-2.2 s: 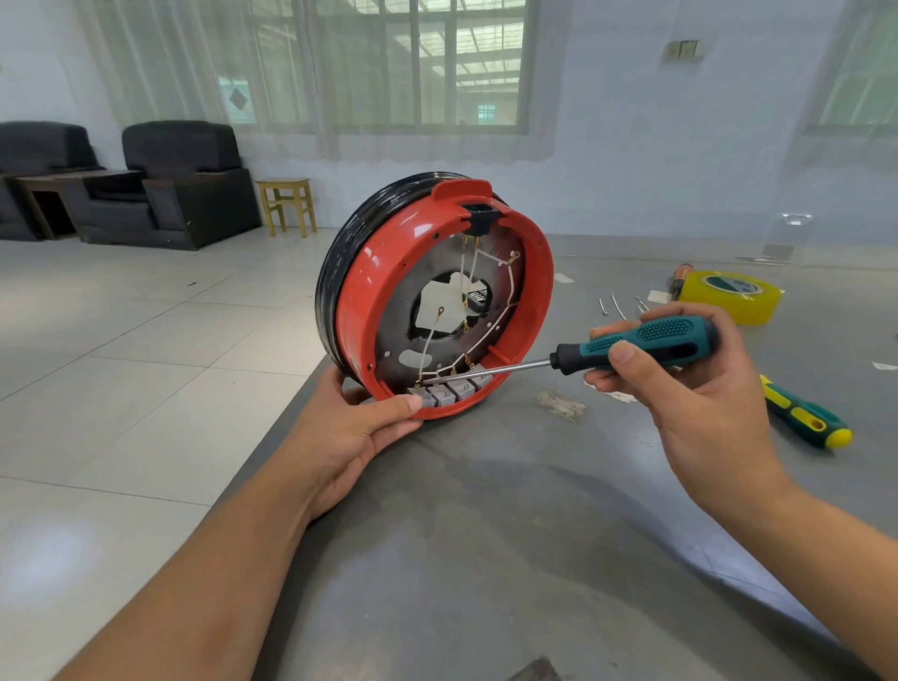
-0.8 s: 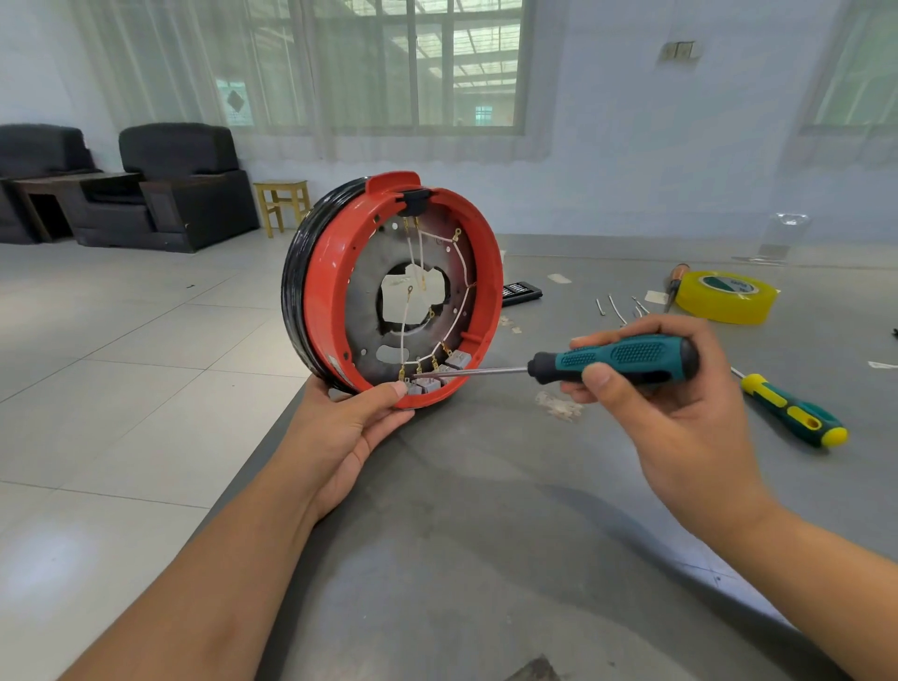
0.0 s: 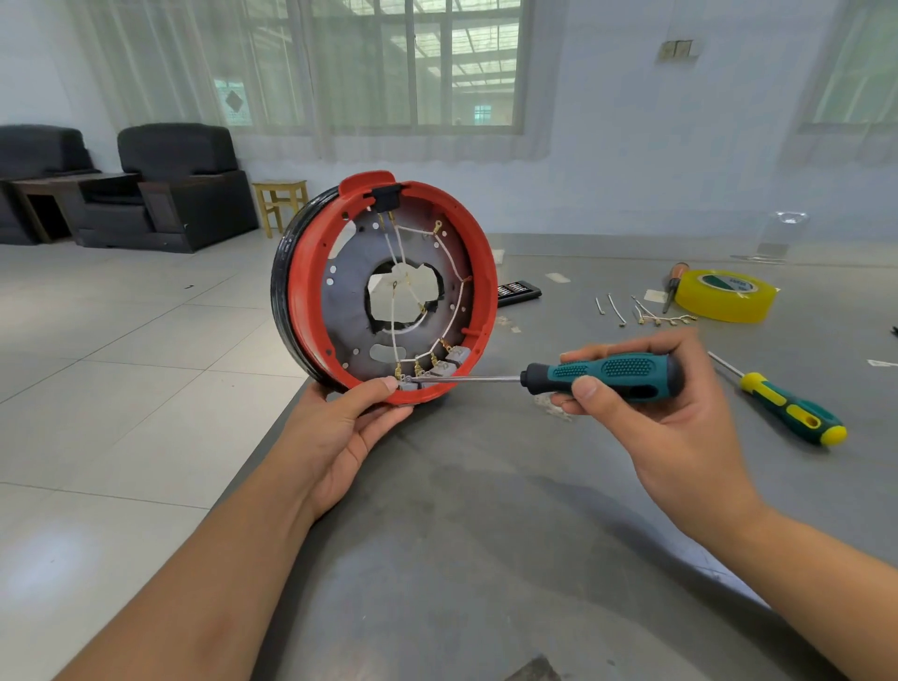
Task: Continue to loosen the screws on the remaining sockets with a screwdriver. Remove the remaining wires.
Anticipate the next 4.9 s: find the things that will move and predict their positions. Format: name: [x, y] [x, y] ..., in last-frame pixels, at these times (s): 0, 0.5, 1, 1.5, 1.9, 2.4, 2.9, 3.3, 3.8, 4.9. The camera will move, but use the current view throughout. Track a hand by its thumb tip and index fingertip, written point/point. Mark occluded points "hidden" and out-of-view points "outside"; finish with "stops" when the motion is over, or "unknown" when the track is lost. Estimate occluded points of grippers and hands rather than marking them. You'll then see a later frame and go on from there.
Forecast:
red and black round cooker housing: [386, 289] [368, 288] [369, 289] [370, 290] [405, 295] [428, 298] [491, 295] [467, 386] [482, 481] [484, 488]
teal-handled flathead screwdriver: [550, 378] [526, 415] [548, 394] [633, 342] [636, 366] [633, 376] [644, 378] stops
long white wire with brass terminals: [459, 274] [438, 265] [438, 266] [439, 265] [477, 267] [504, 270] [565, 253] [496, 312] [502, 392] [503, 334]
short white wire with ring terminal: [390, 250] [361, 250] [362, 250] [366, 247] [403, 250] [426, 252] [470, 241] [424, 331] [441, 451] [441, 455]
left hand: [393, 384]/[380, 364] [381, 376]/[381, 369] [380, 371]/[382, 363] [384, 366]/[377, 357] [421, 371]/[415, 365] [442, 376]/[431, 370] [475, 356]/[506, 381] [308, 317]/[360, 330] [408, 376]/[412, 395] [464, 343]/[462, 362]
right hand: [584, 382]/[614, 358] [546, 442]/[582, 412] [581, 413]/[579, 393] [638, 370]/[642, 346] [642, 407]/[631, 382] [639, 395]/[632, 372] [555, 348]/[557, 335] [562, 356]/[542, 372] [554, 385]/[544, 398] [569, 371]/[545, 383]

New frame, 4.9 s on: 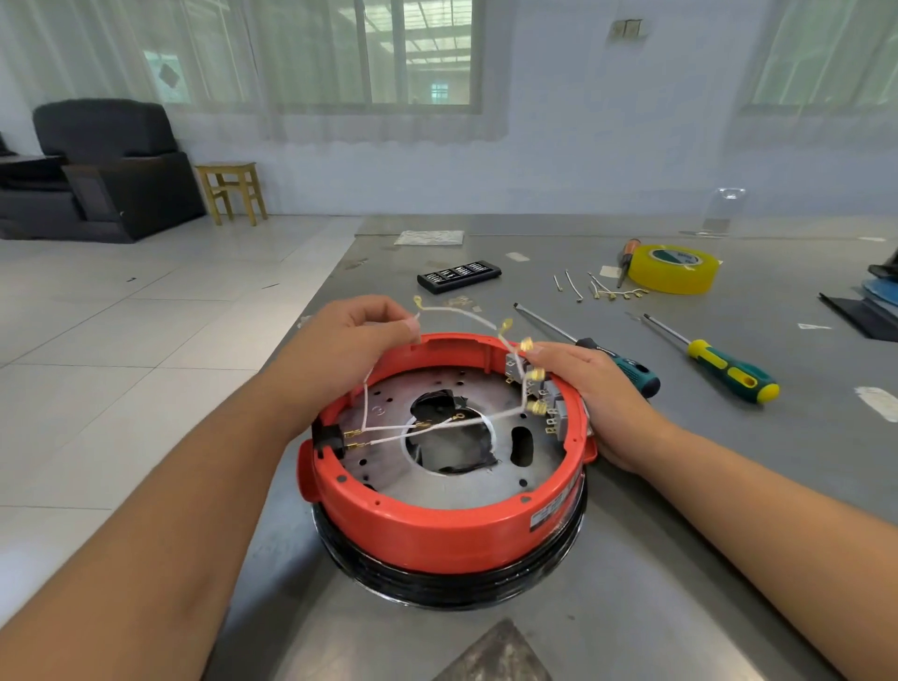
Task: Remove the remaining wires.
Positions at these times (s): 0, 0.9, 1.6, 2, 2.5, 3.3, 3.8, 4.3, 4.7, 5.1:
red and black round cooker housing: [449, 466] [452, 465] [456, 465] [456, 465] [455, 466] [453, 466] [452, 467] [451, 467] [449, 463] [413, 365]
long white wire with brass terminals: [460, 312] [417, 293] [410, 293] [408, 326] [417, 324] [411, 322] [408, 326] [404, 326] [402, 319] [293, 279]
short white wire with ring terminal: [404, 437] [411, 434] [413, 435] [413, 435] [414, 435] [413, 437] [413, 436] [412, 436] [410, 434] [382, 368]
left hand: [422, 322]/[420, 341] [389, 309]/[387, 312] [386, 331]/[383, 340] [385, 330]/[383, 308] [380, 340]/[394, 338] [381, 336]/[393, 338] [401, 337]/[391, 346] [399, 361]/[366, 329] [380, 375]/[400, 356] [321, 341]/[326, 332]
right hand: [527, 346]/[504, 358] [481, 351]/[465, 336] [460, 294]/[457, 283] [473, 336]/[468, 338] [492, 320]/[483, 306] [489, 353]/[474, 354] [497, 364]/[472, 366] [497, 359]/[477, 360] [477, 334]/[473, 346] [529, 289]/[509, 308]

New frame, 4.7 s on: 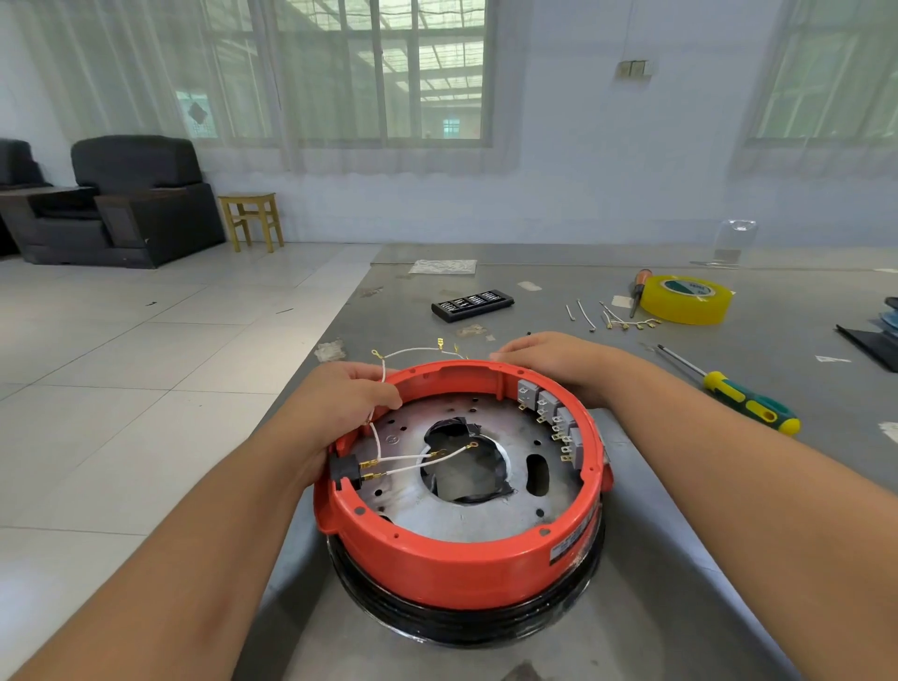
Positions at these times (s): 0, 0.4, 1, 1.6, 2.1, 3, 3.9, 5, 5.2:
red and black round cooker housing: [463, 494] [428, 393] [438, 366] [473, 320] [438, 312] [444, 317] [439, 316] [429, 307] [431, 307]
teal-handled flathead screwdriver: [611, 387] [611, 387] [611, 387] [611, 387] [608, 378] [617, 338] [591, 382] [596, 374] [596, 374]
long white wire with brass terminals: [418, 348] [315, 309] [306, 315] [350, 287] [313, 289] [336, 264] [318, 283] [294, 293] [294, 292]
short white wire with ring terminal: [425, 463] [398, 396] [429, 376] [469, 342] [443, 337] [452, 340] [442, 340] stops
left hand: [396, 404]/[416, 385] [340, 369]/[345, 361] [354, 337]/[362, 332] [445, 369]/[445, 374] [424, 381]/[423, 384] [415, 355]/[406, 383] [415, 373]/[378, 374] [422, 395]/[394, 371] [425, 399]/[396, 376]
right hand: [492, 363]/[487, 375] [544, 320]/[523, 338] [486, 400]/[511, 371] [533, 363]/[543, 328] [562, 341]/[560, 333] [618, 352]/[619, 357] [577, 381]/[565, 376] [579, 374]/[554, 363] [581, 378]/[557, 368]

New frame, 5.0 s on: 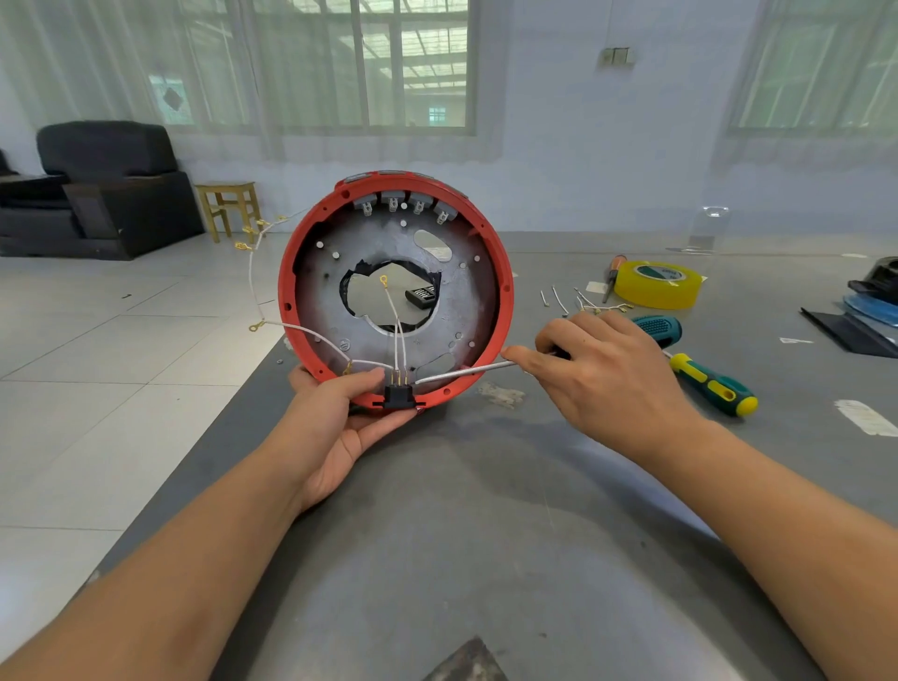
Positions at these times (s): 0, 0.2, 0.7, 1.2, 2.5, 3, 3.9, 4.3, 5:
red and black round cooker housing: [396, 292] [398, 292] [384, 289] [379, 288] [399, 289] [385, 288] [390, 287] [390, 287] [370, 282]
teal-handled flathead screwdriver: [556, 355] [556, 355] [545, 375] [553, 361] [549, 369] [539, 380] [551, 367] [551, 367] [541, 379]
long white wire with brass terminals: [251, 277] [252, 276] [238, 281] [231, 289] [249, 281] [235, 287] [241, 285] [241, 285] [220, 295]
short white wire with ring terminal: [400, 326] [402, 325] [392, 324] [389, 326] [402, 324] [393, 321] [396, 323] [396, 323] [381, 323]
left hand: [386, 380]/[360, 357] [390, 384]/[363, 362] [382, 383]/[355, 364] [383, 385]/[350, 360] [389, 389]/[350, 356] [385, 387]/[346, 358] [387, 388]/[351, 359] [387, 388]/[357, 363] [379, 384]/[341, 362]
right hand: [542, 356]/[517, 346] [543, 360]/[520, 351] [536, 377]/[515, 365] [548, 361]/[521, 352] [532, 373]/[515, 362] [520, 382]/[504, 364] [534, 376]/[520, 361] [536, 373]/[518, 359] [524, 387]/[508, 371]

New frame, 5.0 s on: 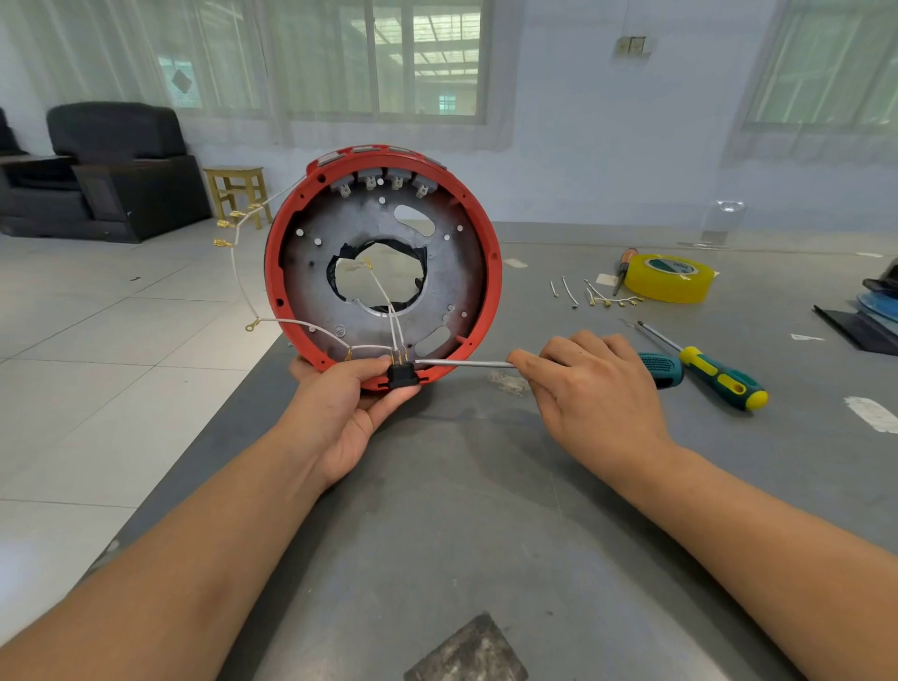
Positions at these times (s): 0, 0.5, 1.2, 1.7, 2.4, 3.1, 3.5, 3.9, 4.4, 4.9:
red and black round cooker housing: [383, 267] [374, 265] [403, 271] [396, 270] [386, 267] [388, 268] [396, 273] stops
teal-handled flathead screwdriver: [553, 366] [544, 375] [558, 357] [555, 361] [551, 371] [554, 381] [551, 402] [561, 396] stops
long white wire with brass terminals: [236, 275] [226, 280] [259, 263] [252, 268] [240, 272] [243, 272] [256, 267] [261, 271] [270, 265] [262, 271]
short white wire with ring terminal: [393, 307] [387, 305] [405, 309] [398, 308] [391, 304] [395, 305] [405, 310] [408, 306] [413, 306] [427, 299]
left hand: [390, 368]/[352, 346] [388, 365]/[362, 350] [392, 370]/[367, 341] [387, 374]/[371, 352] [384, 373]/[366, 349] [389, 365]/[354, 340] [397, 363]/[352, 341] stops
right hand: [535, 375]/[519, 358] [523, 377]/[506, 361] [544, 365]/[526, 349] [542, 366]/[523, 352] [536, 379]/[518, 360] [537, 384]/[523, 380] [531, 406]/[514, 397] [444, 347]/[437, 345] [425, 343]/[421, 359] [436, 333]/[427, 346]

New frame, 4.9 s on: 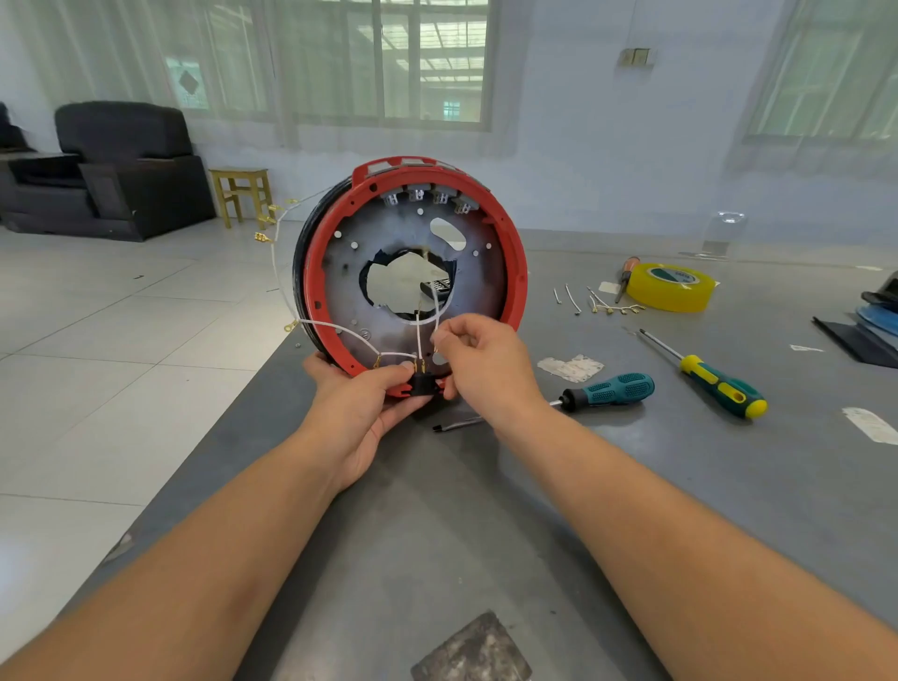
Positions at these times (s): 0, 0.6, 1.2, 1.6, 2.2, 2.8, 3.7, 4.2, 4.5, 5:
red and black round cooker housing: [410, 278] [398, 273] [414, 262] [404, 261] [400, 262] [399, 261] [400, 264] [398, 268] [397, 270] [423, 279]
teal-handled flathead screwdriver: [567, 402] [567, 402] [567, 402] [567, 402] [567, 402] [567, 402] [567, 402] [557, 390] [560, 396] [581, 376]
long white wire with brass terminals: [275, 272] [270, 265] [308, 243] [298, 247] [296, 251] [295, 250] [296, 250] [273, 260] [271, 264] [288, 256]
short white wire with ring terminal: [436, 303] [474, 294] [547, 302] [520, 295] [531, 298] stops
left hand: [408, 366]/[361, 350] [405, 353]/[352, 341] [426, 326]/[375, 321] [420, 325]/[367, 319] [416, 321]/[366, 320] [414, 322]/[366, 322] [415, 321]/[366, 320] [400, 338]/[367, 328] [394, 346]/[365, 329] [407, 367]/[368, 330]
right hand: [444, 337]/[435, 349] [482, 344]/[483, 352] [565, 314]/[564, 321] [531, 300]/[540, 310] [531, 303]/[551, 305] [510, 302]/[511, 298] [520, 295]/[533, 295] [540, 387]/[539, 381] [544, 392]/[544, 394] [572, 370]/[583, 380]

